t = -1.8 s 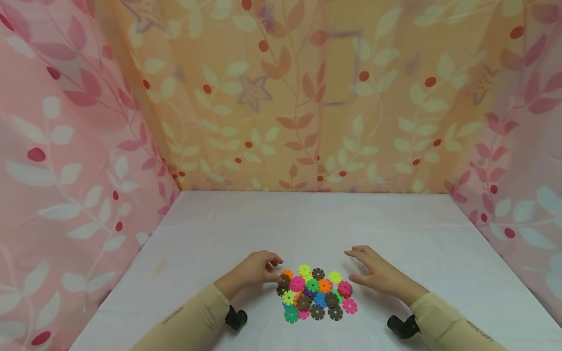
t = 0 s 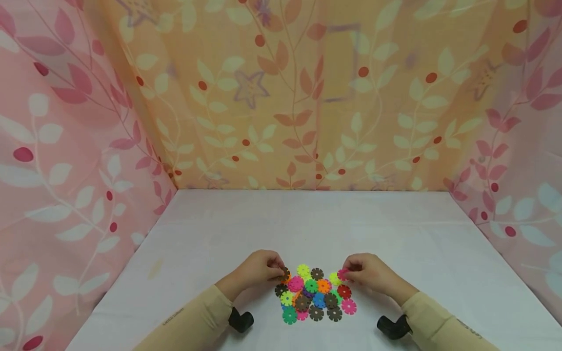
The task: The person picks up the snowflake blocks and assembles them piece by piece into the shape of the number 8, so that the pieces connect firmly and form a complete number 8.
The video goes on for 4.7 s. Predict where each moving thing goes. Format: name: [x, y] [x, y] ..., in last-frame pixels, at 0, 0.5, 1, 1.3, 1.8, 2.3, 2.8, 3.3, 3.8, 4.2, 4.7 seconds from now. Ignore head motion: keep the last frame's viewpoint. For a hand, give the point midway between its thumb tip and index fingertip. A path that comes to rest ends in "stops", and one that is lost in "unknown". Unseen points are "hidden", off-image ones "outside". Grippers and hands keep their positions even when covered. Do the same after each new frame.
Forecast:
brown snowflake block: [284, 273] [297, 267] [301, 266] [301, 268] [297, 264] [296, 254] [298, 256] [299, 259] [300, 262] [293, 264] [298, 265]
pink snowflake block: [342, 273] [319, 264] [312, 265] [311, 266] [309, 263] [307, 259] [308, 258] [309, 259] [309, 259] [301, 258] [303, 257]
left hand: [283, 275] [295, 267] [300, 266] [300, 266] [303, 257] [296, 252] [298, 255] [298, 260] [300, 262] [292, 264] [295, 267]
right hand: [342, 277] [319, 268] [311, 269] [310, 270] [298, 279] [307, 265] [308, 263] [308, 264] [308, 262] [328, 274] [345, 291]

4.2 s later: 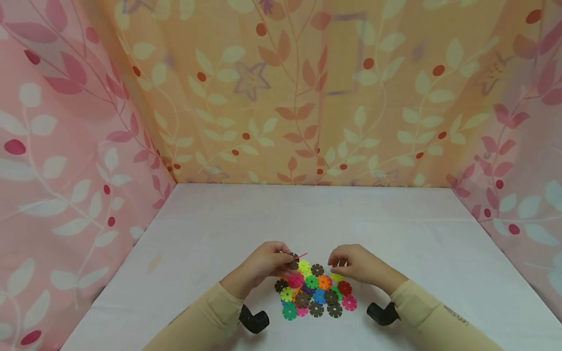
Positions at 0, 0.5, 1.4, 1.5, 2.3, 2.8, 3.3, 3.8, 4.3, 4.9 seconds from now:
brown snowflake block: [293, 261] [298, 263] [304, 263] [304, 263] [305, 262] [307, 262] [307, 261] [303, 264] [302, 266] [299, 271]
red snowflake block: [344, 288] [344, 287] [317, 268] [316, 266] [316, 263] [318, 264] [317, 263] [296, 278] [297, 280] [298, 284]
pink snowflake block: [350, 302] [350, 302] [350, 302] [350, 302] [350, 302] [350, 302] [350, 302] [350, 302] [348, 303] [332, 269]
left hand: [293, 261] [295, 264] [302, 265] [302, 264] [304, 266] [305, 267] [306, 266] [302, 267] [298, 271] [308, 269]
right hand: [329, 271] [345, 288] [319, 271] [317, 271] [317, 269] [316, 271] [316, 270] [323, 272] [348, 304] [331, 271]

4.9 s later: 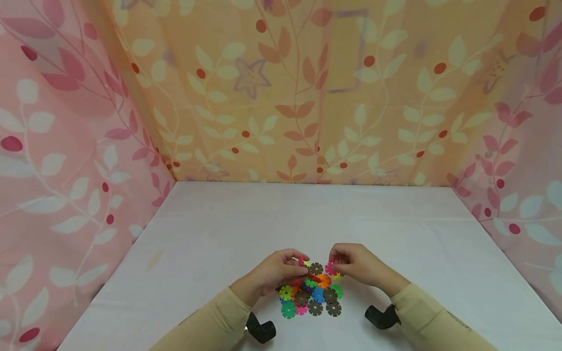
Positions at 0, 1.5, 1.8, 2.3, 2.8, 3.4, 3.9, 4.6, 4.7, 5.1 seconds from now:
brown snowflake block: [299, 270] hidden hidden hidden hidden hidden hidden [299, 289] [299, 289] hidden
pink snowflake block: [300, 261] [310, 312] [306, 297] [310, 293] [314, 291] [307, 290] stops
red snowflake block: [297, 283] [322, 293] [313, 282] [316, 276] [314, 275] [311, 267] stops
pink snowflake block: [331, 268] [330, 274] [326, 273] [321, 272] [318, 272] [320, 265] stops
left hand: [307, 268] [317, 293] [308, 280] [311, 280] [315, 275] stops
right hand: [331, 270] [329, 275] [326, 274] [322, 274] [319, 274] [320, 266] stops

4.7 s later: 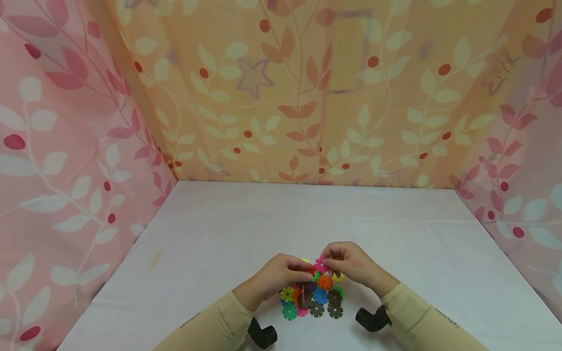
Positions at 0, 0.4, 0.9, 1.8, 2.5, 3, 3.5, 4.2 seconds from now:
pink snowflake block: [321, 264] [320, 265] [319, 264] [321, 262] [320, 264] [331, 263] [334, 270] hidden
right hand: [320, 266] [318, 266] [316, 267] [320, 262] [317, 265] [326, 261] [322, 274] [309, 291]

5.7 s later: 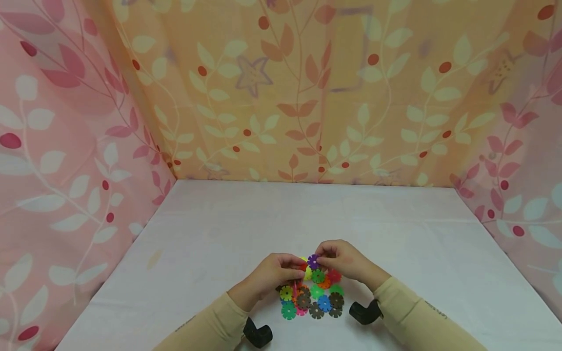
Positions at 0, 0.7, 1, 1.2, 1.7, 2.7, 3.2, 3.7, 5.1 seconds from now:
red snowflake block: [303, 266] [304, 269] [305, 270] [306, 270] [303, 272] [290, 268] [290, 268] [297, 269] [300, 278]
brown snowflake block: [303, 301] [303, 301] [303, 301] [303, 301] [303, 301] [302, 300] [305, 288] [308, 261] [306, 265]
right hand: [314, 263] [310, 265] [309, 265] [309, 265] [311, 263] [301, 296] [308, 292] [308, 264] [305, 265]

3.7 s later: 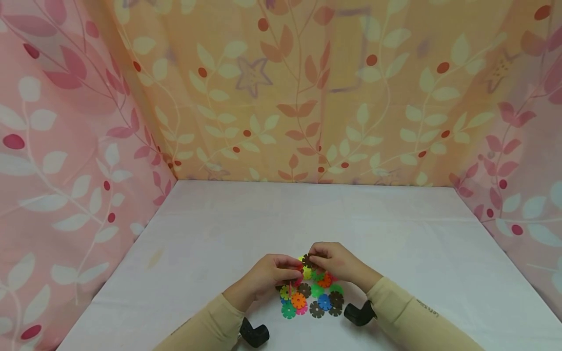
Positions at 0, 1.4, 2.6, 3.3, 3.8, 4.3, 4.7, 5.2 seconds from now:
brown snowflake block: [307, 260] [305, 264] [300, 264] [300, 264] [300, 265] [307, 264] [310, 266] [304, 276]
green snowflake block: [318, 275] [318, 275] [314, 265] [310, 261] [310, 263] [310, 261] [314, 263] hidden
orange snowflake block: [326, 280] [326, 280] [322, 269] stops
left hand: [301, 272] [303, 268] [298, 268] [297, 266] [298, 267] [303, 264] [313, 267] [307, 265]
right hand: [308, 263] [305, 264] [315, 267] [312, 265] [311, 267] [311, 264] [309, 266] [335, 269]

